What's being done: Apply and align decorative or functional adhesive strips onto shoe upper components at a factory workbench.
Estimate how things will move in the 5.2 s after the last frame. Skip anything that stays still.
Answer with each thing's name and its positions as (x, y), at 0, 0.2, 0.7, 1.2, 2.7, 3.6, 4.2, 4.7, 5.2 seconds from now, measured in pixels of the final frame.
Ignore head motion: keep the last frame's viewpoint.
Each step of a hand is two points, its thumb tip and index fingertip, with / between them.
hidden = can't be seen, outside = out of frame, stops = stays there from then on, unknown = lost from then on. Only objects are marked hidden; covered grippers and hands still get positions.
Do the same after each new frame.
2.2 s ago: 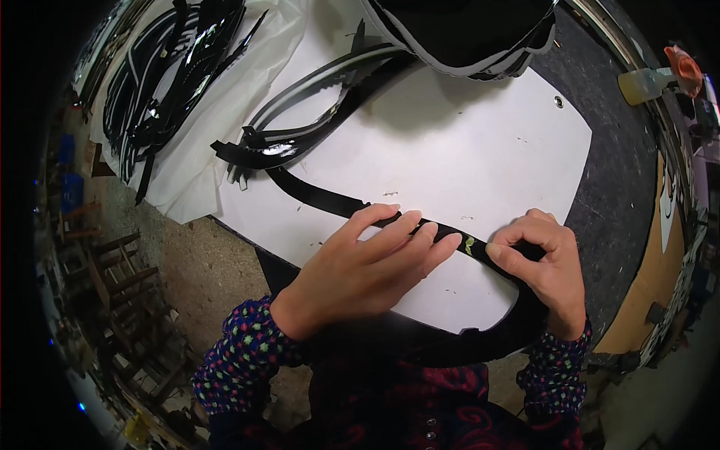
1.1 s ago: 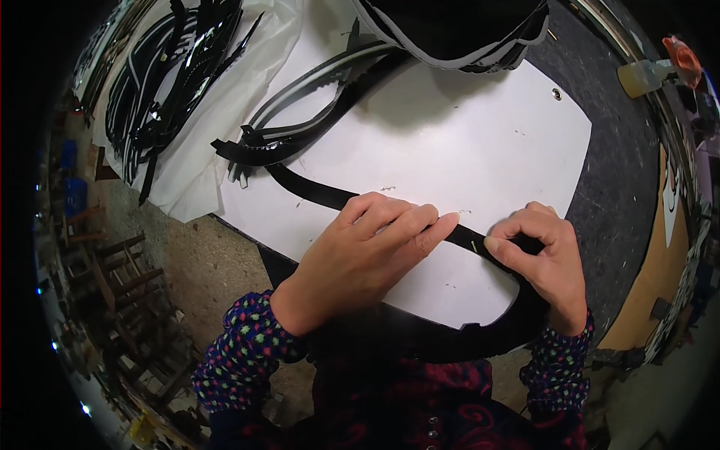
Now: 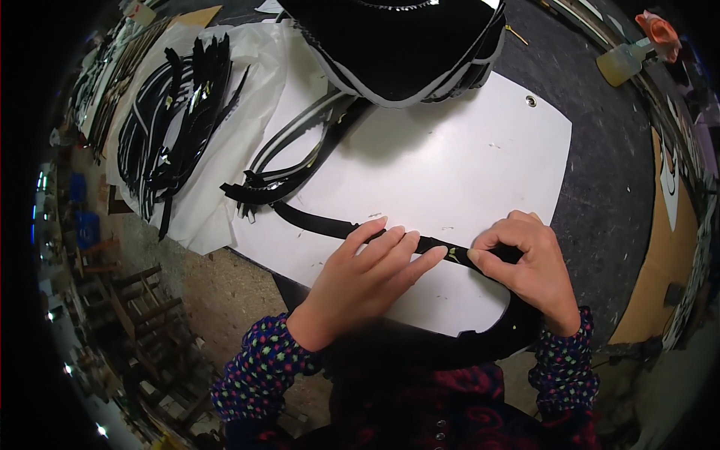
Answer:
glossy black trim strip: (344, 229) (344, 228) (343, 222) (348, 222) (339, 223) (350, 222) (346, 222) (345, 223) (388, 253)
black U-shaped shoe upper piece: (519, 324) (520, 324) (500, 341) (495, 339) (504, 338) (526, 355) (510, 362) (521, 391) (584, 394)
left hand: (401, 266)/(438, 251) (400, 264)/(436, 249) (395, 257)/(425, 245) (403, 261)/(423, 244) (346, 258)/(357, 263) (417, 250)/(426, 233) (417, 254)/(395, 239) (385, 244)/(379, 225) (321, 193)/(320, 163)
right hand: (478, 254)/(482, 254) (478, 256)/(483, 252) (456, 246)/(449, 233) (458, 240)/(452, 229) (493, 177)/(493, 152) (534, 307)/(548, 303) (515, 328)/(529, 323) (529, 351)/(542, 345) (592, 356)/(606, 346)

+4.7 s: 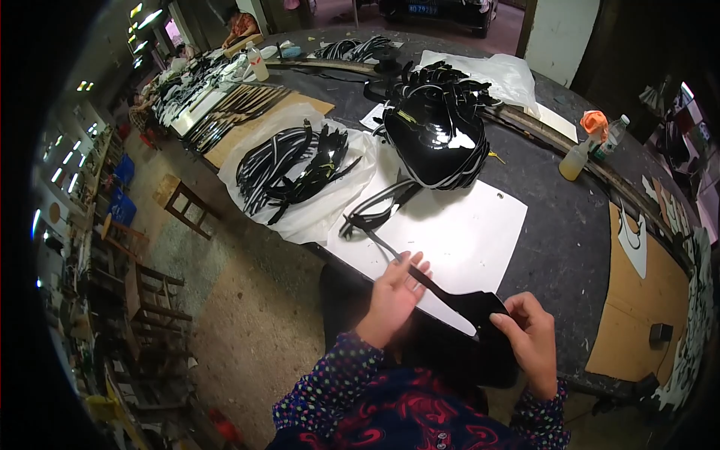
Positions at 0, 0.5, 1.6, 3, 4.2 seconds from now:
glossy black trim strip: (390, 250) (411, 277) hidden hidden hidden
black U-shaped shoe upper piece: (492, 337) (536, 328) hidden hidden hidden
black U-shaped shoe upper piece: hidden hidden hidden (487, 294) (512, 310)
small bunch of black and grey strips: (379, 202) (379, 202) (379, 202) (412, 248) (367, 202)
left hand: (412, 262)/(409, 255) (383, 228)/(383, 217) (431, 207)/(447, 188) (396, 247)/(399, 245) (425, 291)/(438, 278)
right hand: (495, 316)/(504, 314) (535, 305)/(545, 300) (610, 233)/(617, 227) (465, 261)/(460, 257) (512, 278)/(512, 273)

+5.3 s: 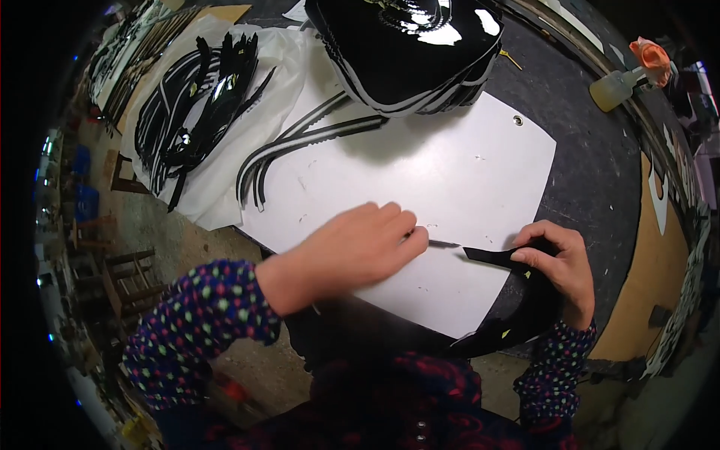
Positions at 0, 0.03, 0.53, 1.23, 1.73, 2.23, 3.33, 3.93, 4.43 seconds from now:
black trim strip with grey-striped backing: (316, 309) (317, 308) (328, 220) (357, 220) stops
left hand: (394, 246)/(412, 231) (396, 243)/(414, 231) (406, 234)/(431, 220) (413, 268)/(436, 246) (411, 271)/(433, 252) (411, 268)/(433, 250) (412, 267)/(436, 250) stops
right hand: (515, 257)/(520, 247) (514, 256)/(519, 246) (508, 250)/(512, 241) (501, 249)/(507, 244) (496, 253)/(501, 249) stops

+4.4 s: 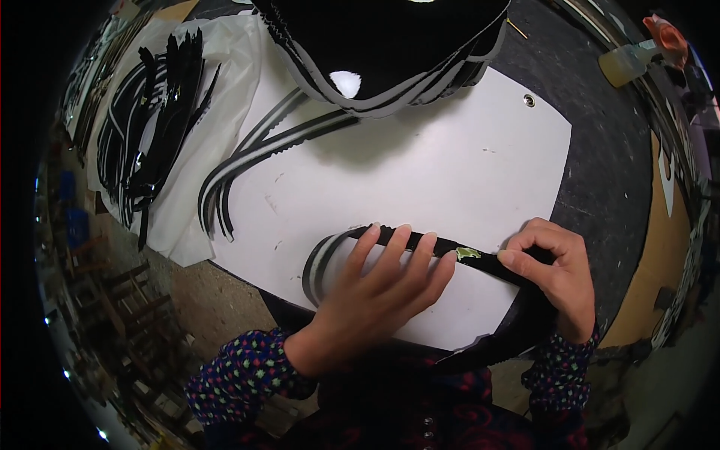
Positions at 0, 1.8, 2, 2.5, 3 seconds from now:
left hand: (412, 282)/(442, 257) (405, 272)/(433, 244) (407, 271)/(436, 242) (417, 280)/(443, 250) (417, 278)/(445, 253)

